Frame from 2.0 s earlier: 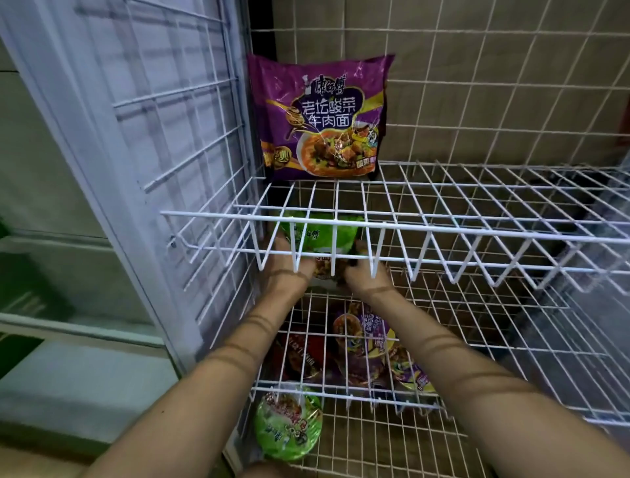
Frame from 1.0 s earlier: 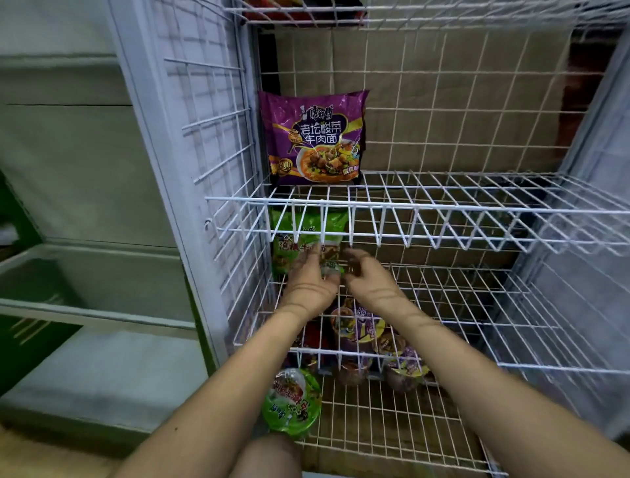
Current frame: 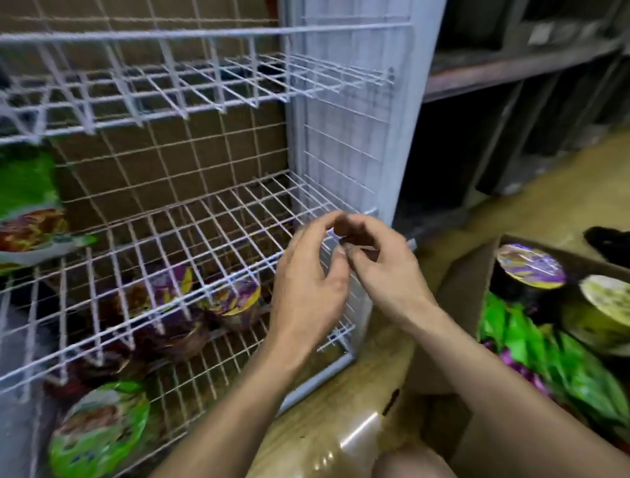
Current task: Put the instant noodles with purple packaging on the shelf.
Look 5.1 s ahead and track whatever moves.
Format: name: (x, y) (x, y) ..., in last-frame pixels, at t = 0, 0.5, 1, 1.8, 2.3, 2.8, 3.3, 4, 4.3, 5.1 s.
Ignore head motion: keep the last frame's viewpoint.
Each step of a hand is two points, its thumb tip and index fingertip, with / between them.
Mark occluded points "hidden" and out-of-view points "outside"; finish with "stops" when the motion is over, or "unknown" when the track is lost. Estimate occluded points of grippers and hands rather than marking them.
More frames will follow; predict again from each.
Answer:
purple instant noodle packet: hidden (539, 406) (539, 406) (545, 416) (624, 422) (570, 367) (513, 335) (489, 317) (487, 314) (478, 285)
purple instant noodle packet: hidden (515, 397) (515, 397) (515, 397) (515, 397) (515, 397) (515, 397) (515, 397) (521, 399) (518, 335)
left hand: (339, 250)/(343, 213) (463, 292)/(470, 262) (527, 348)/(535, 317) (526, 368)/(534, 345) (559, 370)/(551, 332) (562, 342)/(540, 327) (510, 313)/(484, 290) (475, 292)/(458, 281) (477, 292)/(452, 275) (463, 282)/(453, 273)
right hand: (347, 247)/(333, 222) (463, 296)/(451, 275) (522, 337)/(512, 341) (532, 384)/(526, 379) (583, 354)/(574, 351) (553, 305)/(550, 301) (554, 313)/(532, 321) (545, 400)/(513, 378) (530, 384)/(524, 378) (533, 282)/(535, 283)

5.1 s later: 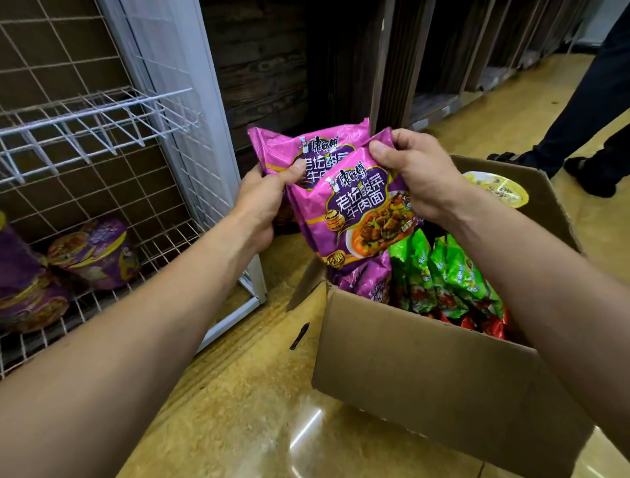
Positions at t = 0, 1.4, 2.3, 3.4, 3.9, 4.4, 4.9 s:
purple instant noodle packet: (358, 209) (319, 187) (236, 167) outside hidden hidden hidden
left hand: (307, 168)/(301, 163) (298, 168)/(289, 171) (198, 123)/(214, 149) outside unknown
right hand: (368, 150)/(367, 149) (337, 140)/(331, 155) (265, 123)/(263, 128) outside unknown

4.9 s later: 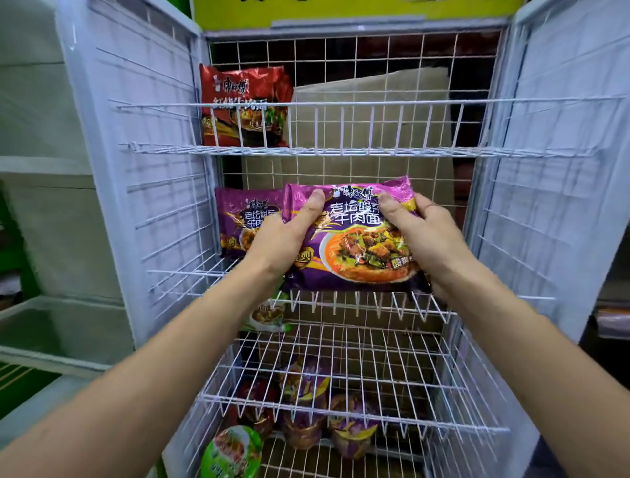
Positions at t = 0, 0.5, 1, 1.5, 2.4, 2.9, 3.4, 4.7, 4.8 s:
purple instant noodle packet: (352, 237) (345, 228) (345, 220) (342, 225) (339, 224) (339, 224) (339, 224) hidden hidden
left hand: (325, 195)/(323, 227) (327, 198)/(325, 210) (327, 200)/(322, 198) (324, 199)/(301, 197) (342, 239)/(311, 217) (352, 249)/(338, 219) (409, 342)/(412, 308) outside outside
right hand: (377, 197)/(376, 201) (359, 198)/(362, 198) (354, 203)/(360, 196) (355, 213)/(363, 203) (350, 238)/(363, 239) (355, 253)/(363, 233) (407, 341)/(395, 322) outside outside

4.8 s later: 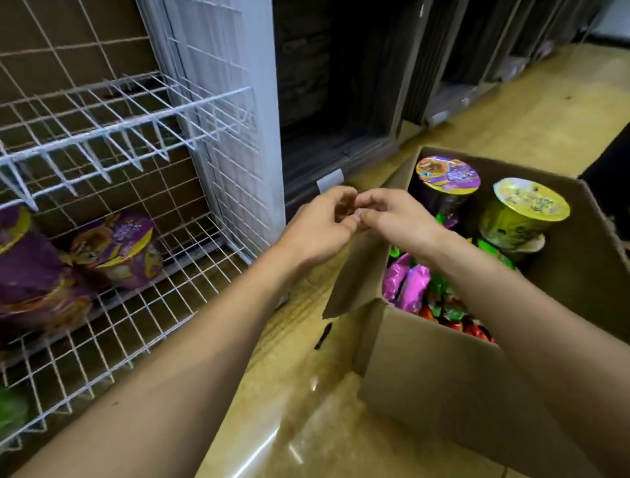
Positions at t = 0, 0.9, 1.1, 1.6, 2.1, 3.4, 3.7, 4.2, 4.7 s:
purple instant noodle packet: (413, 288) (413, 288) (418, 298) (452, 253) (437, 218) (373, 202) (368, 198) (377, 185) (359, 203)
purple instant noodle packet: (395, 278) (395, 278) (395, 278) (395, 278) (395, 278) (402, 289) (411, 288) (452, 249) (436, 201)
left hand: (361, 213)/(358, 191) (416, 249)/(420, 227) (417, 249)/(422, 229) (446, 228)/(434, 227) (432, 203)/(423, 193) (356, 161)/(353, 161) (349, 159)/(347, 163) (361, 153)/(357, 152) (376, 174)/(393, 181)
right hand: (359, 215)/(351, 213) (423, 281)/(402, 258) (428, 288)/(419, 274) (459, 215)/(468, 212) (454, 178)/(466, 172) (415, 271)/(408, 265) (420, 267)/(420, 264) (456, 189)/(461, 184) (463, 134)/(467, 142)

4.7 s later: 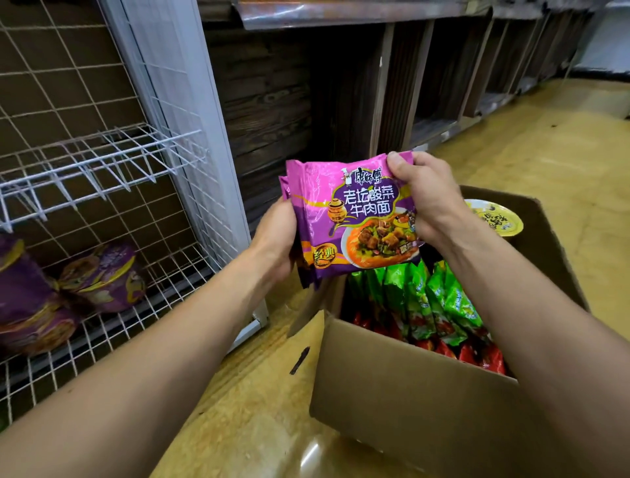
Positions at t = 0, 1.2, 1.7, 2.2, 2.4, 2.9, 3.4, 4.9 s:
purple instant noodle packet: (356, 217) (333, 216) (321, 202) (266, 188) (224, 175) (47, 136) outside hidden
left hand: (309, 196)/(327, 202) (293, 180)/(301, 196) (284, 166)/(300, 188) (239, 171)/(250, 181) (191, 166)/(205, 176) (9, 125)/(39, 152) unknown
right hand: (382, 159)/(386, 166) (359, 168)/(354, 177) (339, 173)/(337, 175) (283, 163)/(285, 156) (238, 147)/(239, 143) (67, 89)/(81, 103) outside unknown

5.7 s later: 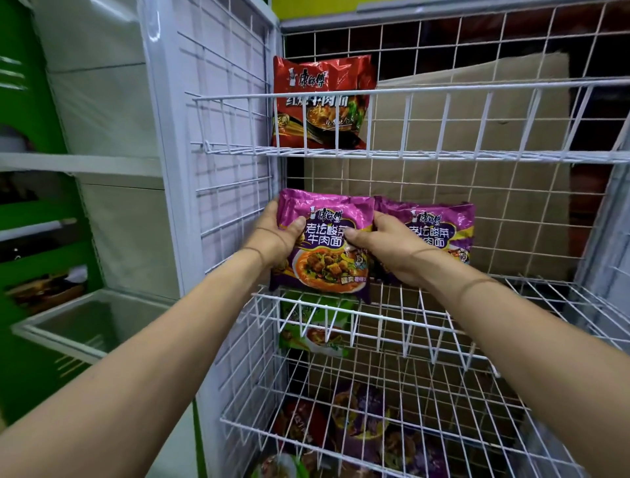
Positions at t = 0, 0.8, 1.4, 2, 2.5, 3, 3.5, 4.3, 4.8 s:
purple instant noodle packet: hidden (317, 202) (309, 239) (309, 239) (309, 239) (309, 239) (309, 239) (309, 239) hidden
purple instant noodle packet: (324, 244) (316, 252) (395, 242) (426, 255) (425, 254) (421, 251) stops
left hand: (304, 220)/(293, 206) (303, 230)/(277, 221) (369, 219)/(342, 192) (404, 241)/(377, 212) (394, 243)/(362, 217) (438, 261)/(400, 221) (508, 320)/(478, 252) outside outside
right hand: (341, 232)/(344, 230) (321, 236)/(336, 235) (416, 224)/(424, 221) (447, 246)/(451, 236) (446, 254)/(466, 240) (455, 266)/(468, 233) (499, 337)/(498, 312) outside outside

